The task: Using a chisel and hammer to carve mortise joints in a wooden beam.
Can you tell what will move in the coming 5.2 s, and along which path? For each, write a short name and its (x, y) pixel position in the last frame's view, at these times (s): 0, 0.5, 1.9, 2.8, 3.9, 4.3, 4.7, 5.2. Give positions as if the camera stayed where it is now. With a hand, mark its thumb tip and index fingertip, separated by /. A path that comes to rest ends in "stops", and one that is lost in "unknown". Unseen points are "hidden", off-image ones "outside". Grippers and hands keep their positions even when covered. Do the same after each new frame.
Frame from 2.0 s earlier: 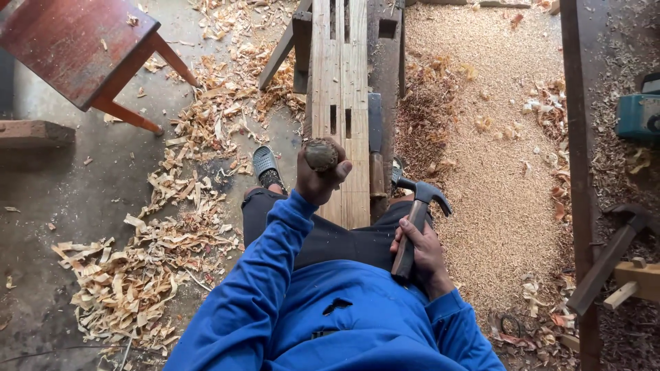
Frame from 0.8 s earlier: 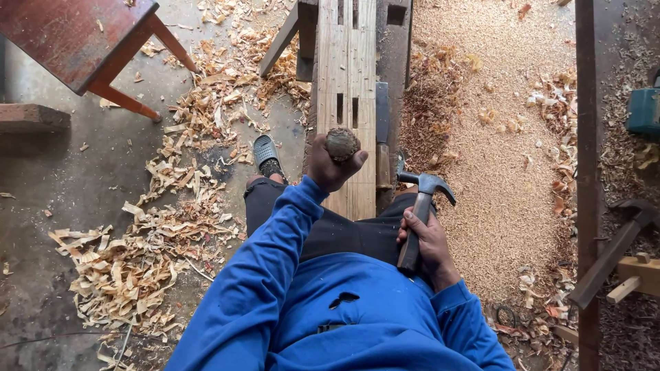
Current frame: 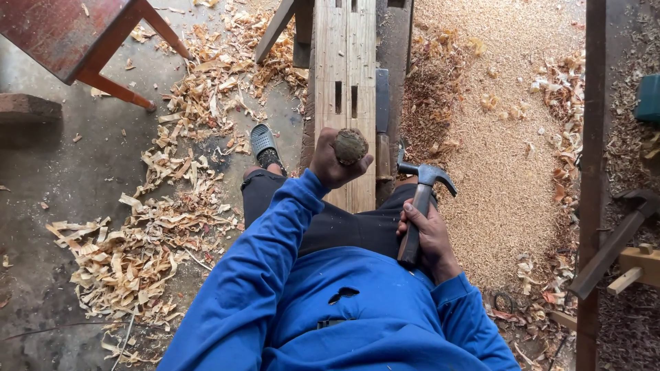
wooden-handled chisel: (349, 148) (359, 154) (348, 147) (345, 167) (346, 172) (343, 182) (331, 176) (331, 178)
claw hammer with dark handle: (419, 205) (420, 205) (405, 182) (430, 230) (425, 215) (477, 188) (439, 186) (434, 186)
left hand: (369, 158)/(358, 145) (379, 165)/(366, 165) (366, 162)/(360, 152) (369, 172)/(356, 149) (369, 177)/(362, 165) (369, 182)/(359, 166) (362, 180)/(360, 177) (361, 180)/(358, 177)
right hand: (409, 205)/(406, 204) (409, 205)/(407, 204) (404, 208)/(417, 203) (420, 242)/(418, 256) (419, 229)/(422, 237) (470, 224)/(473, 195) (434, 220)/(435, 201) (430, 217)/(430, 201)

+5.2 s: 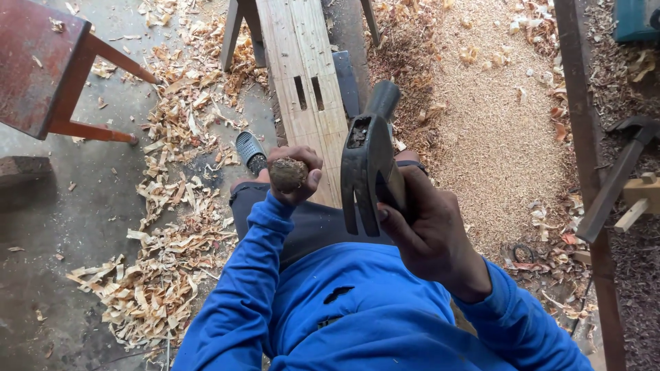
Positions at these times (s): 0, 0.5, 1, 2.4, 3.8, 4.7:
wooden-handled chisel: (288, 175) (306, 165) (312, 170) (303, 153) (297, 157) (300, 160)
claw hammer with dark handle: (377, 169) (369, 167) (366, 164) (348, 185) (406, 213) (401, 204)
left hand: (319, 170)/(316, 168) (331, 164)/(313, 151) (338, 173)/(334, 162) (281, 142)/(309, 135) (329, 168)/(319, 169) (320, 180)/(325, 167)
right hand: (379, 203)/(378, 185) (371, 205)/(374, 188) (366, 203)/(371, 182) (363, 213)/(373, 187) (405, 198)/(398, 215) (399, 189)/(393, 207)

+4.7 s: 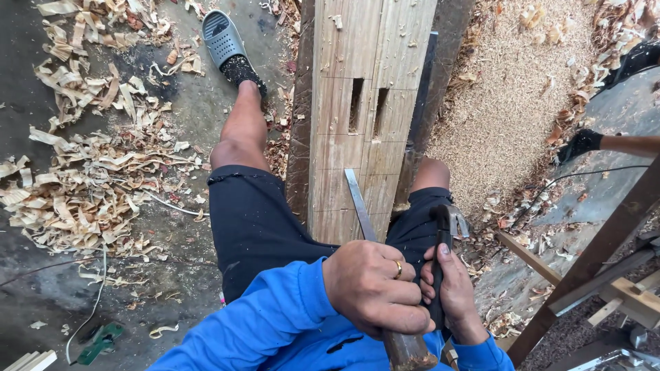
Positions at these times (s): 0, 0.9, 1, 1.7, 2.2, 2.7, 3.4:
wooden-handled chisel: (375, 253) (371, 253) (392, 251) (383, 187) (378, 150) (443, 305) (411, 230)
claw hammer with dark handle: (440, 263) (445, 264) (461, 248) (490, 329) (478, 310) (450, 253) (448, 241)
left hand: (409, 326)/(424, 319) (413, 286)/(398, 274) (418, 267)/(409, 250) (427, 213)/(420, 188) (398, 169)/(397, 162) (500, 299)/(471, 299) (454, 287)/(439, 278)
right hand: (446, 247)/(428, 256) (445, 253)/(431, 260) (460, 256)/(441, 256) outside/(514, 335) (473, 353)/(487, 322) (454, 245)/(436, 252) (456, 224)/(436, 236)

